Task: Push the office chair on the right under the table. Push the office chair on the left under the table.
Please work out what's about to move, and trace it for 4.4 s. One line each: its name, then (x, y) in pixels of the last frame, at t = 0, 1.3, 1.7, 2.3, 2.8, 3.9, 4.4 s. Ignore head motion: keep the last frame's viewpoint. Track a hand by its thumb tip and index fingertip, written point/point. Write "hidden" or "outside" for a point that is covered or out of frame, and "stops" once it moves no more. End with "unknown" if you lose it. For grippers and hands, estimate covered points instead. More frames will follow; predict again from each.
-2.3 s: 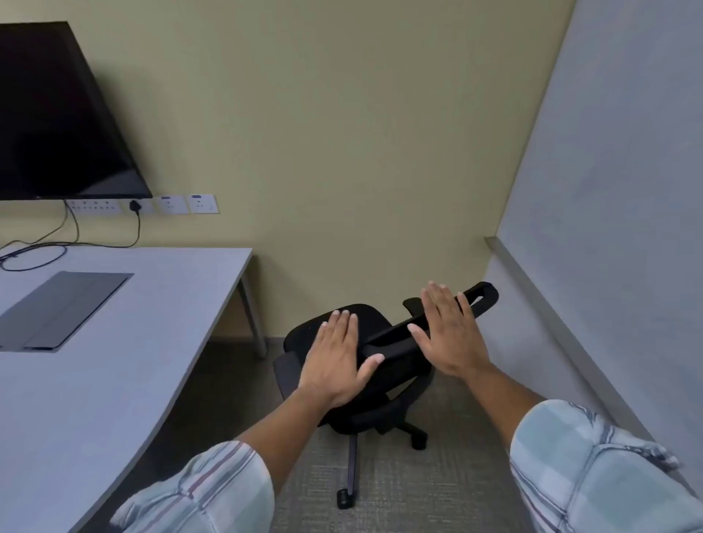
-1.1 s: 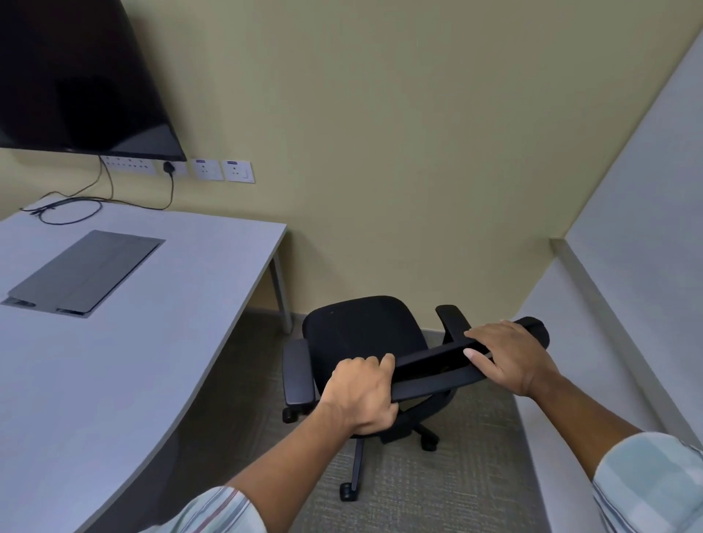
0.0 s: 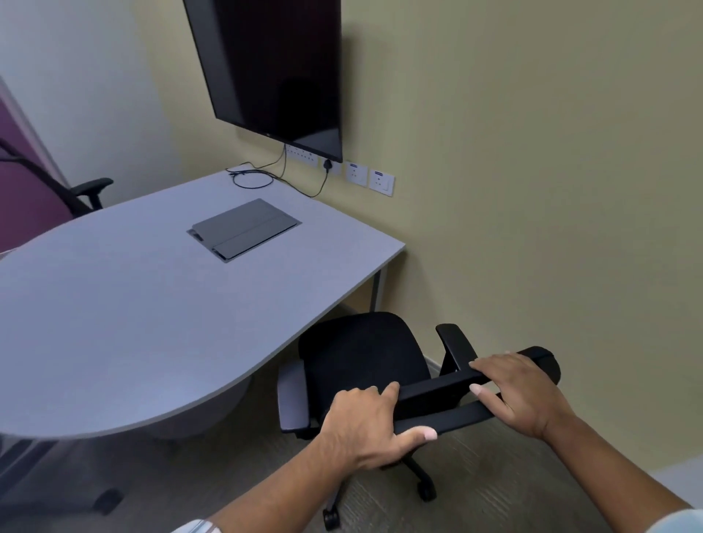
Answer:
black office chair: (409, 404) (377, 347) (376, 337) (358, 321) (351, 316) (322, 343) (322, 343)
left hand: (436, 433)/(391, 383) (394, 329)/(356, 345) (393, 299)/(360, 318) (378, 273)/(351, 294) (361, 270)/(336, 281) (277, 290)/(222, 265) (74, 396)/outside
right hand: (475, 383)/(476, 371) (411, 297)/(409, 291) (401, 274)/(397, 268) (386, 249)/(387, 251) (377, 246)/(375, 245) (324, 254)/(323, 219) (160, 313)/(167, 263)

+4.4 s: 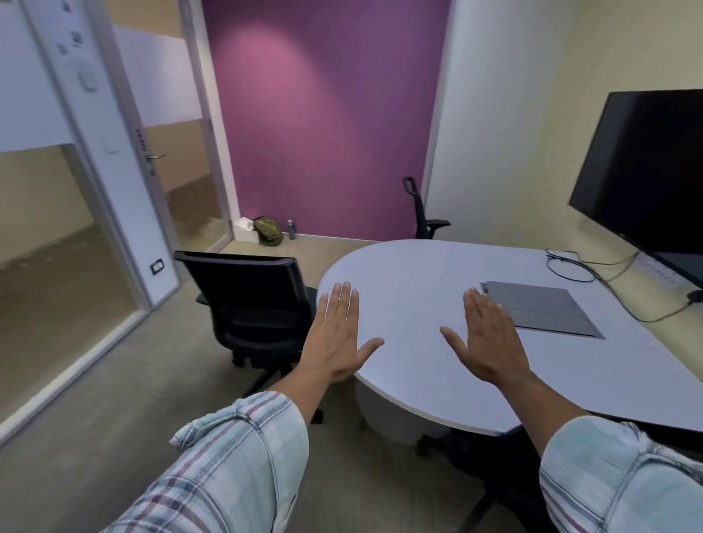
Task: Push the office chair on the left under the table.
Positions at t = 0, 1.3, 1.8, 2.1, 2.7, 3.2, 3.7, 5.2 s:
left hand: (380, 335)/(350, 289) (189, 265)/(162, 243) (197, 249)/(176, 230) (198, 247)/(184, 228) (204, 252)/(200, 255) (196, 249)/(181, 255) (187, 244)/(183, 252) (179, 228)/(192, 233)
right hand: (447, 324)/(470, 295) (236, 255)/(252, 239) (230, 251)/(244, 232) (226, 260)/(243, 236) (221, 259)/(247, 253) (209, 257)/(241, 253) (195, 252)/(229, 252) (169, 242)/(203, 249)

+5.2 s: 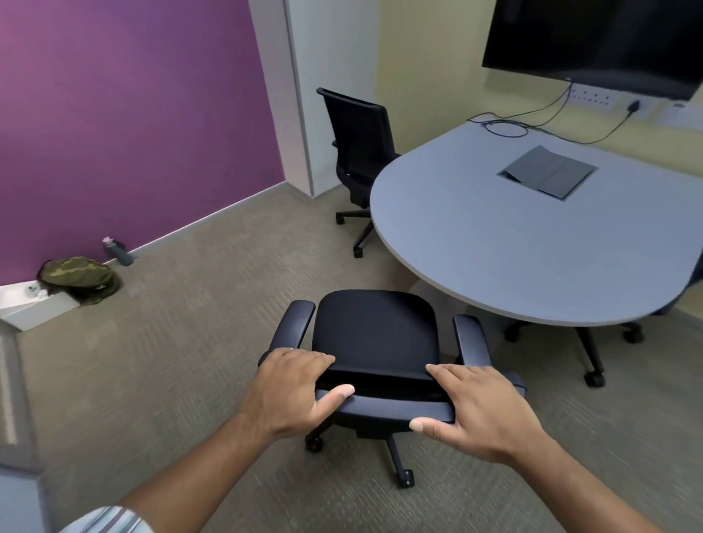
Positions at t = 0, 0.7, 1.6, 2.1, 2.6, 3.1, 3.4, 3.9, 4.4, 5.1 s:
black office chair: (379, 379) (388, 343) (401, 333) (410, 332) (406, 326) (396, 312) (382, 306) (365, 305) stops
left hand: (348, 379)/(329, 362) (353, 319)/(336, 310) (380, 318)/(349, 317) (395, 314)/(361, 315) (389, 292)/(359, 295) (369, 261)/(354, 260) (353, 250)/(345, 248) (316, 234)/(318, 235) (301, 226)/(310, 224) (296, 215)/(312, 215)
right hand: (413, 418)/(429, 365) (402, 352)/(426, 320) (430, 336)/(448, 308) (446, 323)/(467, 306) (436, 303)/(458, 290) (414, 277)/(443, 273) (395, 270)/(426, 271) (345, 261)/(381, 273) (317, 255)/(347, 275) (313, 246)/(342, 263)

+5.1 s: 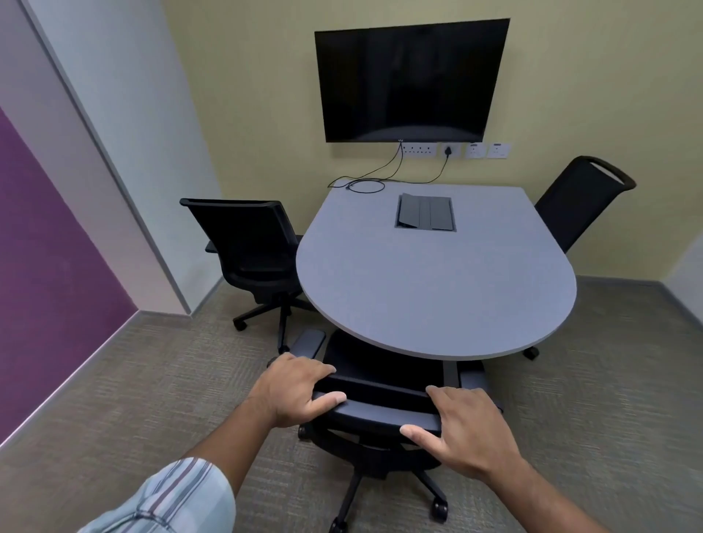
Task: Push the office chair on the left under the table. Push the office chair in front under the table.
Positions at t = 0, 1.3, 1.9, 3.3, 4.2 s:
black office chair: (376, 415) (359, 396) (359, 396) hidden hidden
left hand: (344, 389)/(333, 369) (254, 353)/(234, 313) (175, 303)/(153, 272) (160, 200)/(156, 184) (207, 195)/(211, 192)
right hand: (405, 422)/(441, 418) (328, 334)/(362, 301) (222, 277)/(253, 253) (190, 198)/(216, 185) (227, 194)/(254, 190)

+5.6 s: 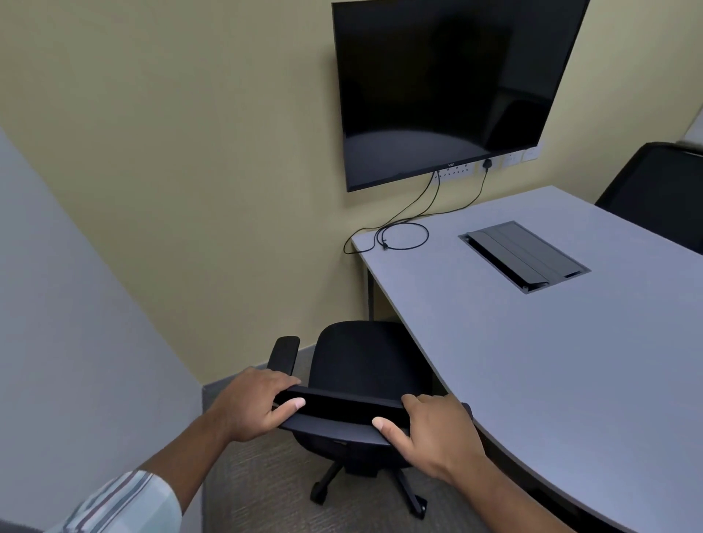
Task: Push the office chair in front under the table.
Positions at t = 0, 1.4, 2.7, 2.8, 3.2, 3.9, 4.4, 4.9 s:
black office chair: (354, 412) (367, 366) (365, 329) (367, 327) (366, 319) (365, 333) (365, 321) (366, 315)
left hand: (301, 394)/(299, 384) (322, 308)/(329, 303) (323, 256)/(335, 255) (326, 252)/(338, 252) (329, 241)/(341, 243) (325, 251)/(339, 251) (328, 242)/(340, 243) (324, 240)/(338, 237)
right hand: (378, 418)/(416, 426) (362, 340)/(391, 365) (332, 278)/(350, 310) (335, 276)/(352, 306) (333, 266)/(350, 294) (339, 282)/(349, 310) (340, 274)/(348, 298) (333, 268)/(345, 294)

